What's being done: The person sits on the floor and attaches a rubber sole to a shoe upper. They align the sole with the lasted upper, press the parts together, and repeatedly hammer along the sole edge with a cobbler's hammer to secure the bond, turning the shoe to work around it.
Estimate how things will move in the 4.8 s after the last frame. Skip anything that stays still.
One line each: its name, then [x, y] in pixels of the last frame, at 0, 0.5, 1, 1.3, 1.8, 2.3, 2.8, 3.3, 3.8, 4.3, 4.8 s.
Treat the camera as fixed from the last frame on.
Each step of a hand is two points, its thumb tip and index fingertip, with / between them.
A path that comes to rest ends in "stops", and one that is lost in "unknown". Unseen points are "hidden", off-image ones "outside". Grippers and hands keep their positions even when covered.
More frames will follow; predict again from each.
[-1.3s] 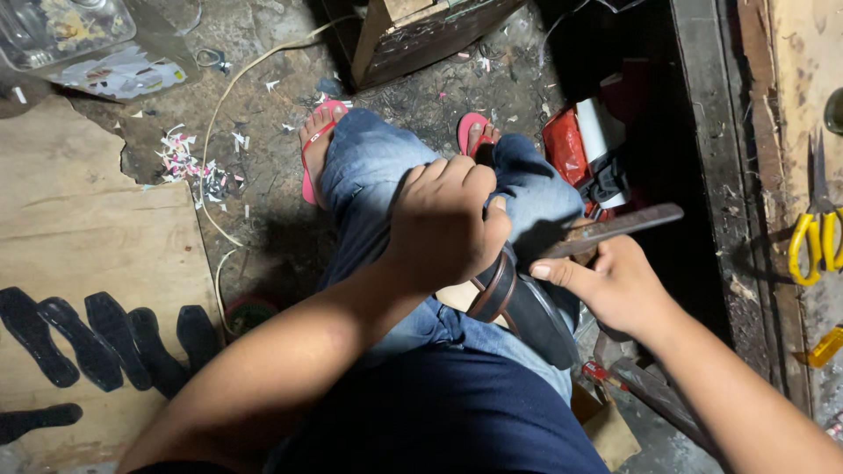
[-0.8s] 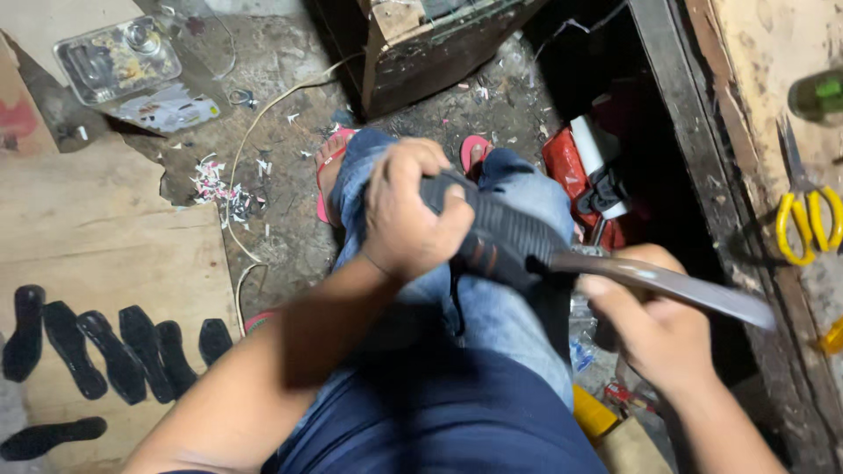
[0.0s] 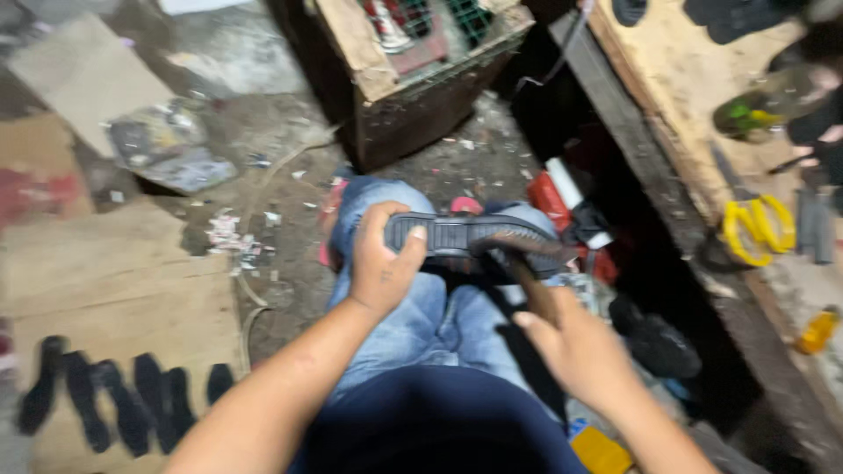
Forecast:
cobbler's hammer with wooden handle: [529, 282] [543, 265] [554, 274] [498, 288] [723, 367] [499, 265] [495, 269] [508, 262] [691, 371] [578, 309] [589, 313]
left hand: [416, 233]/[403, 214] [420, 229]/[401, 207] [416, 231]/[395, 208] [420, 233]/[401, 209] [413, 217]/[398, 193] [412, 224]/[397, 193] [425, 258]/[409, 204] [419, 256]/[408, 202] [458, 231]/[465, 208] stops
right hand: [525, 321]/[548, 309] [551, 319]/[563, 310] [553, 330]/[566, 311] [504, 319]/[524, 318] [562, 325]/[575, 275] [509, 303]/[528, 279] [487, 308]/[504, 290] [501, 309]/[512, 313] [553, 332]/[568, 331] [581, 342]/[599, 314] [585, 334]/[595, 336]

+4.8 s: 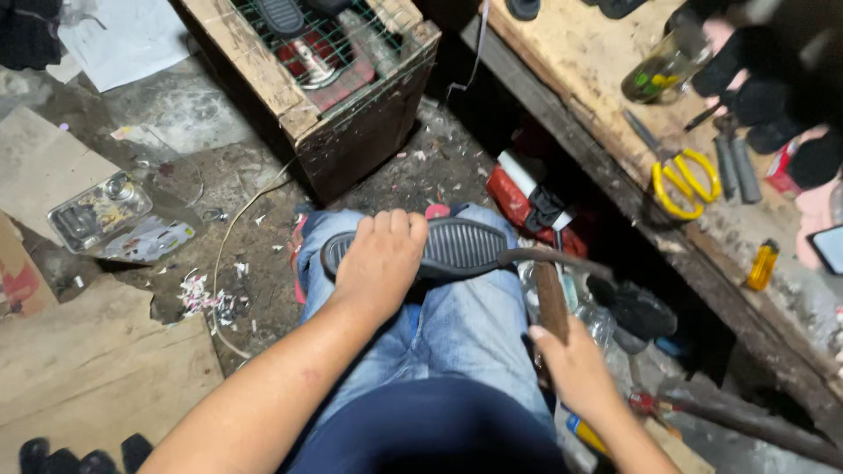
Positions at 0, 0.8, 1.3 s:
cobbler's hammer with wooden handle: [551, 296] [514, 283] [642, 315]
left hand: [406, 245]/[409, 220] [418, 255]/[421, 231] [387, 264]/[362, 224]
right hand: [550, 318]/[561, 317] [512, 317]/[520, 312] [538, 324]/[531, 308]

